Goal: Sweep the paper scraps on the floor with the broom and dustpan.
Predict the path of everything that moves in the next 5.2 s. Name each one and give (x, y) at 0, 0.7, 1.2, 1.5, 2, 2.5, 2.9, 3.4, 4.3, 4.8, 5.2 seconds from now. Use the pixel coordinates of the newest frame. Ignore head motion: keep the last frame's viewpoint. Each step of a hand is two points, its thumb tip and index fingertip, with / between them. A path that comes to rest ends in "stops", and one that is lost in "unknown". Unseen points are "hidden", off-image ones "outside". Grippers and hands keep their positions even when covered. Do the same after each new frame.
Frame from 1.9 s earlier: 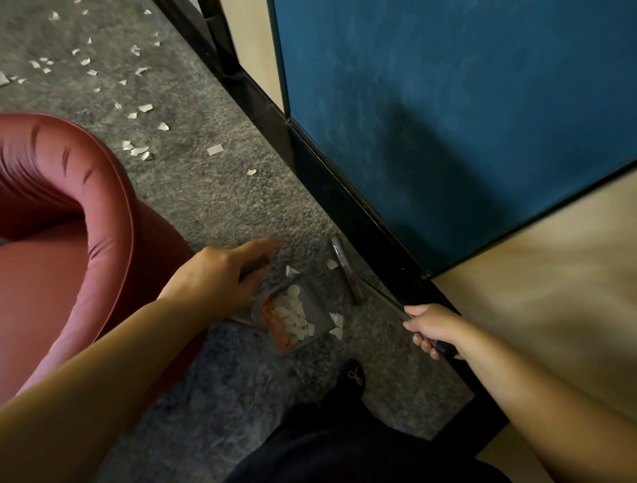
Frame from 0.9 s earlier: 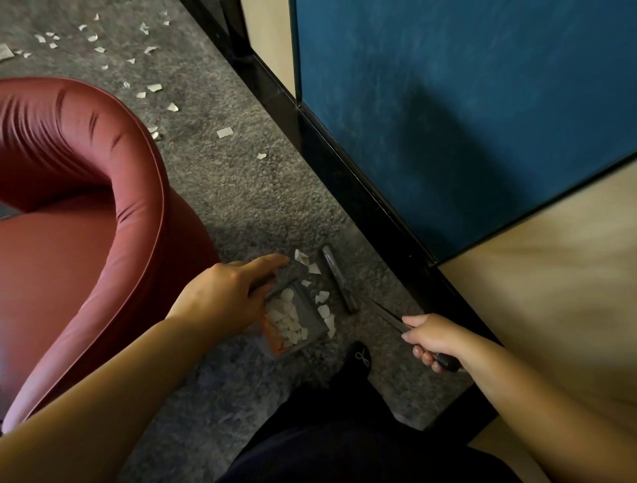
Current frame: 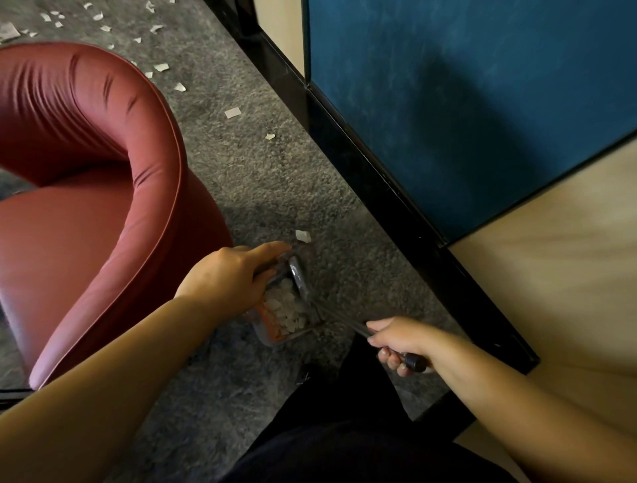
grey long-handled broom: (317, 301) (318, 266) (332, 203) (330, 198) (321, 238) (322, 281) (324, 271) (313, 314) (351, 258) (348, 267) (316, 306)
grey dustpan with orange comb: (282, 311) (270, 327) (280, 281) (286, 268) (284, 278) (286, 303) (288, 322) (278, 342) (293, 343) (294, 340) (290, 344)
pile of white paper scraps: (287, 308) (271, 324) (281, 279) (286, 267) (286, 275) (287, 299) (289, 319) (279, 333) (296, 338) stops
left hand: (274, 268)/(289, 240) (249, 281)/(258, 247) (248, 246)/(245, 216) (251, 233)/(245, 204) (242, 233)/(236, 205) (242, 259)/(236, 228) (240, 280)/(235, 246) (231, 295)/(226, 262) (239, 294)/(234, 260) (241, 297)/(238, 263) (243, 298)/(238, 263)
right hand: (372, 338)/(369, 320) (376, 304)/(372, 285) (385, 212)/(375, 203) (378, 198)/(365, 194) (379, 235)/(358, 231) (389, 269)/(368, 261) (388, 272)/(369, 266) (379, 299)/(360, 290) (411, 265)/(396, 251) (399, 282)/(385, 267) (371, 307)/(357, 294)

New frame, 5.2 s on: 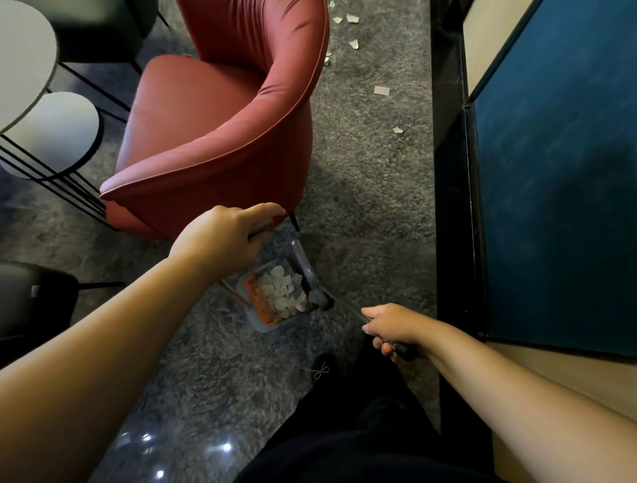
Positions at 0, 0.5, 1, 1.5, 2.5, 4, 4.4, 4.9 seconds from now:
grey long-handled broom: (321, 288) (304, 288) (271, 304) (175, 407) outside outside outside outside
grey dustpan with orange comb: (275, 295) (255, 302) (223, 349) outside outside hidden hidden hidden
pile of white paper scraps: (282, 292) (261, 300) (227, 342) outside outside hidden hidden hidden
left hand: (267, 231)/(283, 202) (237, 256)/(249, 227) (177, 329)/(168, 292) outside outside unknown
right hand: (366, 325)/(363, 306) (359, 313)/(353, 297) (334, 301)/(319, 289) (236, 359)/(223, 348) outside outside outside outside

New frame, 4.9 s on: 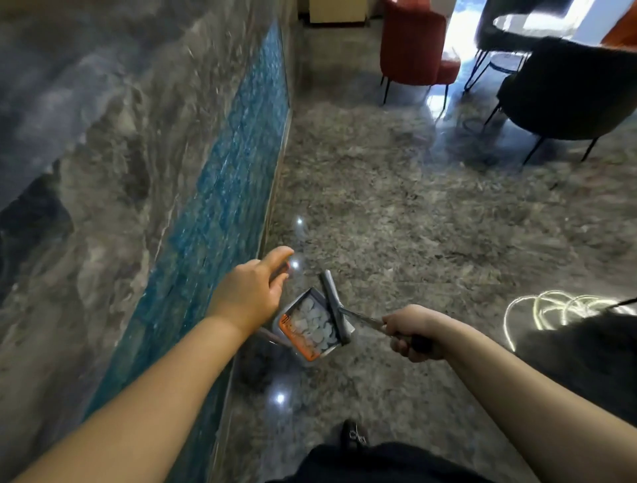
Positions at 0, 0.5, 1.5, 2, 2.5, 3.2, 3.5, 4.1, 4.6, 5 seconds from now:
grey long-handled broom: (345, 312) (315, 192) (326, 82) (325, 49) (338, 29) (338, 8) (343, 1) outside outside outside
grey dustpan with orange comb: (310, 326) (287, 180) (310, 66) (312, 35) (327, 15) outside outside outside outside outside
pile of white paper scraps: (314, 323) (289, 178) (312, 65) (313, 34) (329, 14) outside outside outside outside outside
left hand: (285, 275)/(291, 250) (272, 151)/(275, 143) (299, 50)/(300, 48) (306, 22)/(306, 20) (319, 4)/(320, 1) outside outside outside outside outside
right hand: (388, 330)/(376, 330) (345, 199)/(343, 207) (344, 86)/(341, 92) (340, 55)/(335, 56) (351, 32)/(348, 37) (348, 9)/(345, 14) (353, 3)/(350, 7) outside outside outside

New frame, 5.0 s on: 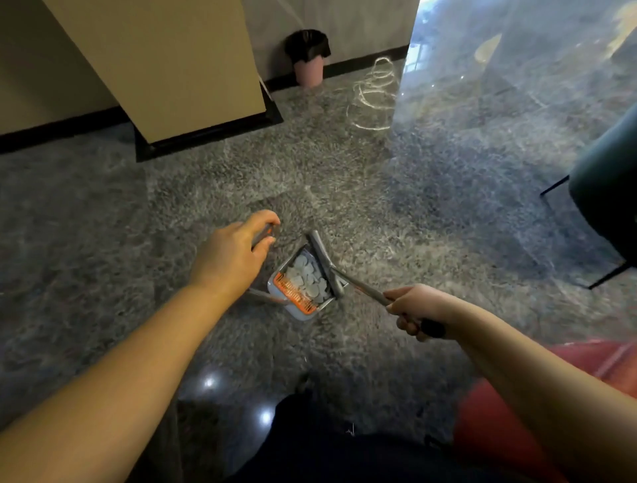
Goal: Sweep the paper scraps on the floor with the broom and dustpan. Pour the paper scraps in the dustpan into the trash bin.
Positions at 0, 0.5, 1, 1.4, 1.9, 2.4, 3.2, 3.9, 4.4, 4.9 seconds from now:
grey long-handled broom: (338, 271) (351, 143) (376, 64) (368, 25) outside outside outside outside outside outside
grey dustpan with orange comb: (302, 282) (325, 123) (359, 39) (355, 0) outside outside outside outside outside outside
pile of white paper scraps: (307, 277) (328, 120) (361, 37) outside outside outside outside outside outside outside
left hand: (272, 241)/(275, 223) (309, 92)/(312, 78) (340, 16)/(343, 4) outside outside outside outside outside outside outside
right hand: (391, 308)/(376, 298) (387, 164)/(380, 161) (407, 73)/(398, 76) (399, 29)/(394, 33) outside outside outside outside outside outside

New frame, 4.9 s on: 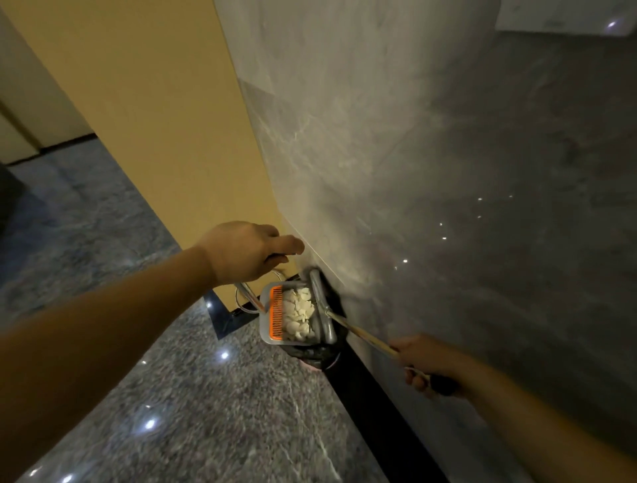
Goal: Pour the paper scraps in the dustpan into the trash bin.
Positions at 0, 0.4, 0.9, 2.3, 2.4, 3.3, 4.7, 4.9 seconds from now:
grey long-handled broom: (338, 319) (353, 321) (360, 324) (366, 331) (366, 332) (366, 332) (327, 346) (283, 370)
grey dustpan with orange comb: (292, 314) (308, 314) (320, 309) (324, 316) (325, 314) (327, 309) (261, 372) (196, 423)
pile of white paper scraps: (298, 313) (316, 315) (327, 308) (340, 322) (338, 323) (342, 323) hidden hidden
left hand: (287, 253)/(303, 240) (306, 268)/(325, 255) (321, 269)/(333, 247) (354, 248)/(343, 238) (356, 248)/(346, 240) (386, 265)/(368, 248) (259, 262)/(248, 244) (167, 302)/(166, 278)
right hand: (401, 359)/(380, 352) (410, 364)/(393, 363) (416, 372)/(397, 360) (412, 382)/(394, 369) (411, 381)/(393, 369) (412, 383)/(394, 372) (372, 403)/(358, 385) (333, 431)/(323, 404)

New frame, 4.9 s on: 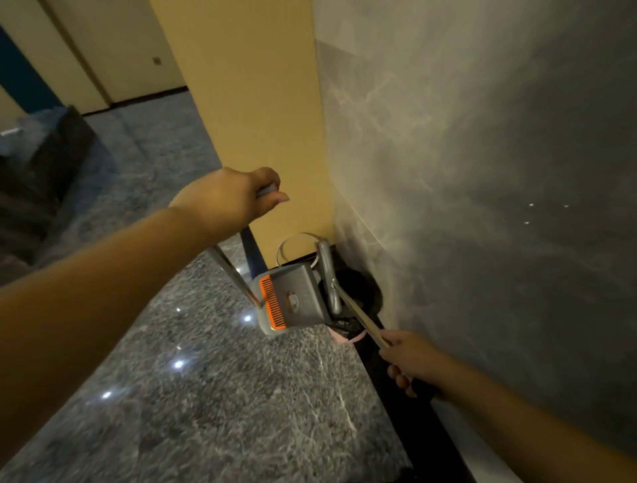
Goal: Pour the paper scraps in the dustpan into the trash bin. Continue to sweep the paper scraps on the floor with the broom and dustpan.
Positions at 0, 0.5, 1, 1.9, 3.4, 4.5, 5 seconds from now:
grey long-handled broom: (342, 294) (191, 347) (41, 385) outside outside outside outside
grey dustpan with orange comb: (290, 299) (99, 412) outside outside outside outside outside
left hand: (285, 195)/(274, 185) (57, 323)/(50, 305) outside outside outside outside outside
right hand: (382, 347)/(373, 329) (236, 394)/(232, 380) (101, 398)/(98, 391) outside outside outside outside

